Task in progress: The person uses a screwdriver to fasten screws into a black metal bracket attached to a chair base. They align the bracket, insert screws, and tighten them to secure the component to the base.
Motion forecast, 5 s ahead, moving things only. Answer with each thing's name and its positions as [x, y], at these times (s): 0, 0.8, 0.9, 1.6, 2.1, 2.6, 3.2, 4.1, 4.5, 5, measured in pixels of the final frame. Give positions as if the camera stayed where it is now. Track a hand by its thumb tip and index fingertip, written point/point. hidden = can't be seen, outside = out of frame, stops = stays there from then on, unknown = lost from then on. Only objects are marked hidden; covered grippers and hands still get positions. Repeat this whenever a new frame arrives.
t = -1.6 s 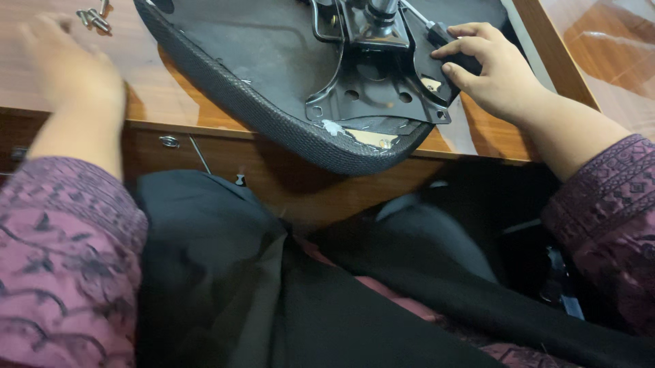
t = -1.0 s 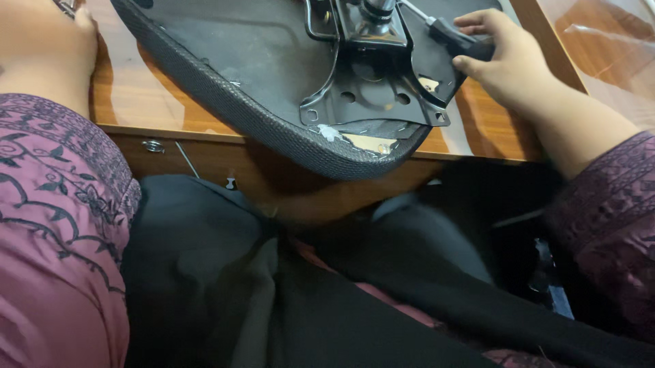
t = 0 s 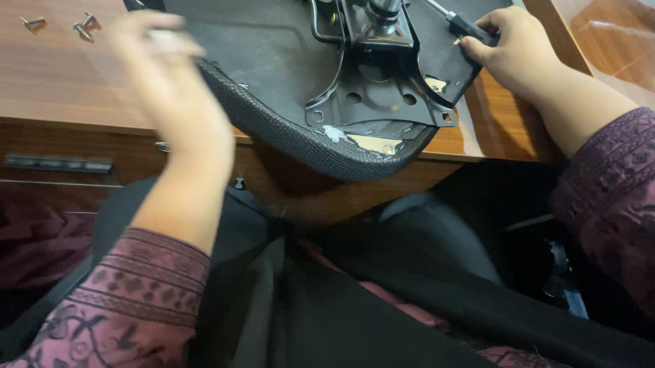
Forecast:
black padded chair seat: [309, 59] [313, 53] [315, 52] [325, 63] [322, 62] [323, 57] [326, 58] [346, 64] stops
black metal bracket with post and lever: [379, 49] [380, 58] [382, 58] [390, 64] [385, 64] [368, 62] [354, 65] [341, 71] [339, 65] [349, 53]
black-handled screwdriver: [461, 24] [459, 7] [460, 6] outside outside [466, 3] [455, 22] [415, 46] stops
left hand: [170, 43]/[178, 32] [345, 80]/[324, 95] [344, 80]/[323, 95] [416, 176]/[399, 151] [413, 177]/[392, 154] [387, 178]/[366, 155] [355, 186]/[334, 171] [327, 183]/[299, 171] [336, 177]/[299, 166] [338, 169]/[300, 167]
right hand: [466, 48]/[480, 38] [461, 22]/[477, 9] [463, 19]/[483, 8] [475, 9]/[478, 11] [470, 17]/outside [466, 24]/[481, 0] [450, 43]/[448, 11] [386, 134]/[404, 63] [383, 124]/[395, 51] [394, 107]/[401, 43]

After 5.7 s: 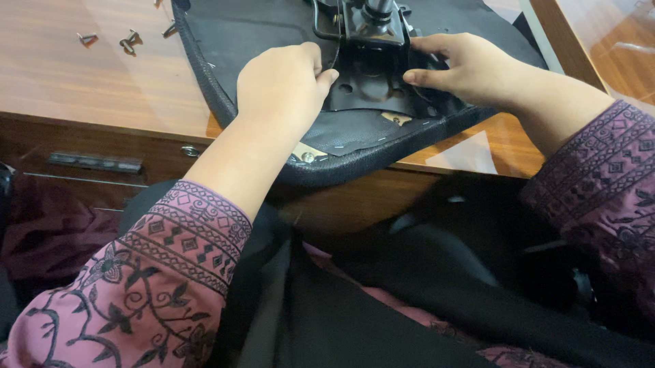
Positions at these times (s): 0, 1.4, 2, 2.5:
left hand: [332, 73]/[313, 75] [337, 85]/[332, 90] [365, 61]/[359, 62] [420, 100]/[419, 91]
right hand: [408, 80]/[414, 40] [407, 69]/[404, 59] [413, 67]/[409, 49] [428, 63]/[424, 35]

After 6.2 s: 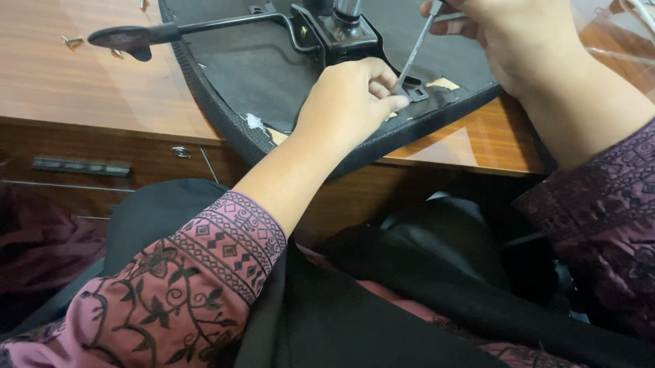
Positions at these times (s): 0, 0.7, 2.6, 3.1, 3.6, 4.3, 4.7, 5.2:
black-handled screwdriver: [435, 10] [418, 8] hidden [449, 25] [428, 46] [419, 49] stops
small silver screw: [395, 92] [395, 83] [392, 91] hidden hidden hidden hidden [382, 103]
left hand: [400, 103]/[395, 90] [407, 88]/[394, 73] [400, 97]/[399, 82] [390, 101]/[403, 75] [399, 99]/[401, 77] [395, 106]/[394, 76] [397, 107]/[392, 81] [389, 107]/[398, 89]

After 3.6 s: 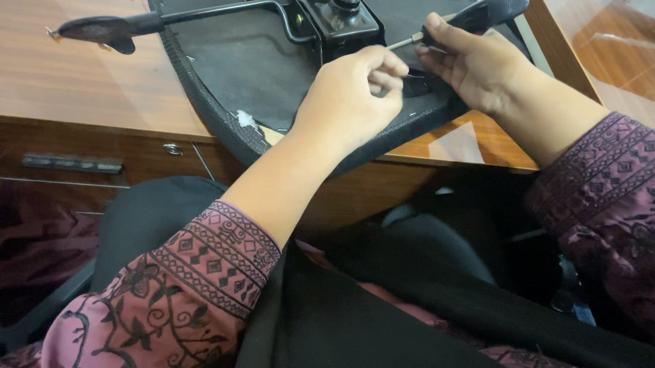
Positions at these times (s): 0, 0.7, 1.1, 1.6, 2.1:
black-handled screwdriver: [432, 34] [421, 38] stops
left hand: [400, 94]/[401, 70] [396, 102]/[394, 69] [398, 102]/[392, 74] [389, 103]/[399, 83] [391, 103]/[402, 84]
right hand: [434, 21]/[432, 26] [426, 36]/[418, 31] [423, 36]/[415, 31] [424, 36]/[417, 32] [423, 37]/[417, 37]

